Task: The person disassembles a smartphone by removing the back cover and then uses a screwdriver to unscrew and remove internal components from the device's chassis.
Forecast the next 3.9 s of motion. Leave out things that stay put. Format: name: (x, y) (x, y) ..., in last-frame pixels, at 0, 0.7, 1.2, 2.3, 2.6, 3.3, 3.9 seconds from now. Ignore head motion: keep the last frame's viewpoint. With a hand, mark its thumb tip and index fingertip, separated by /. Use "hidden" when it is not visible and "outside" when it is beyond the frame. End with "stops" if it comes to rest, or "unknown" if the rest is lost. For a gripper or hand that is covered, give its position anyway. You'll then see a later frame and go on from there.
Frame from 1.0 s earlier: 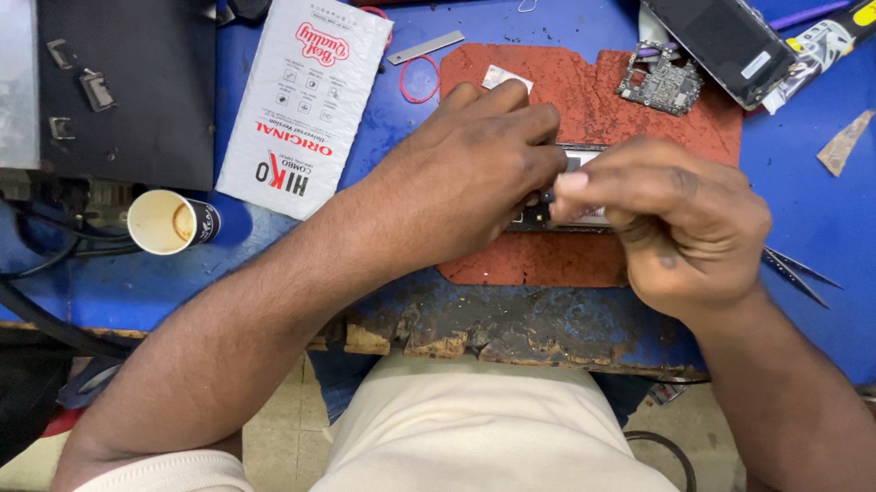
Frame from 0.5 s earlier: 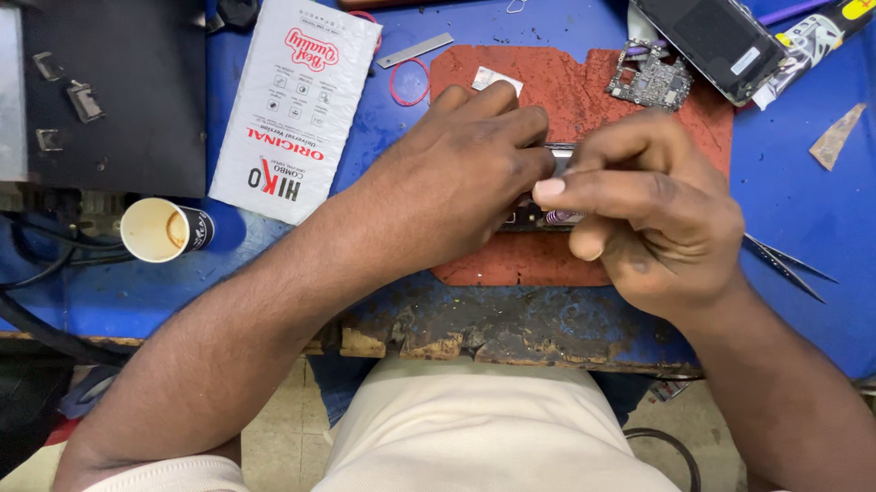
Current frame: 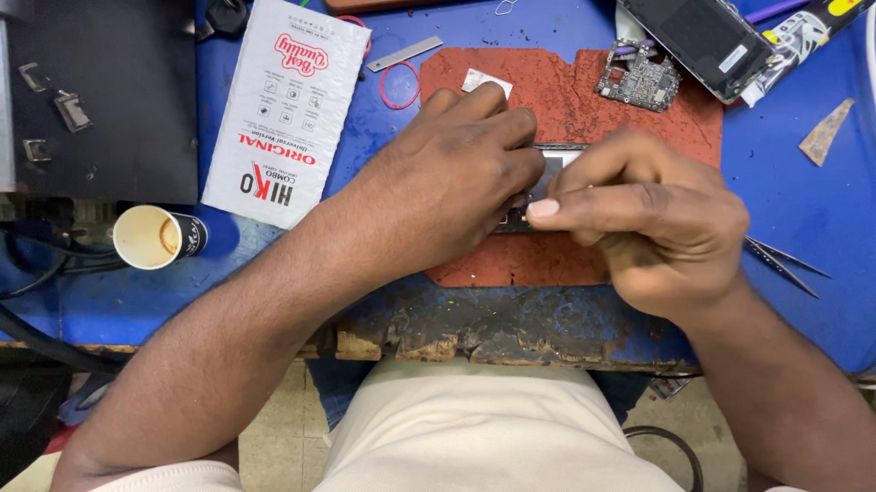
small purple screwdriver: (534, 216) (533, 208) (600, 184) (551, 199) hidden hidden (545, 190)
left hand: (509, 197)/(519, 181) (512, 198)/(522, 180) (507, 182)/(519, 157) (468, 116)/(478, 105) (477, 126)/(477, 110) (491, 141)/(501, 128) (512, 151)/(518, 140)
right hand: (570, 203)/(546, 203) (574, 204)/(545, 196) (602, 163)/(620, 127) (584, 201)/(552, 198) (589, 178)/(556, 167) (586, 180)/(546, 164) (567, 172)/(542, 163)

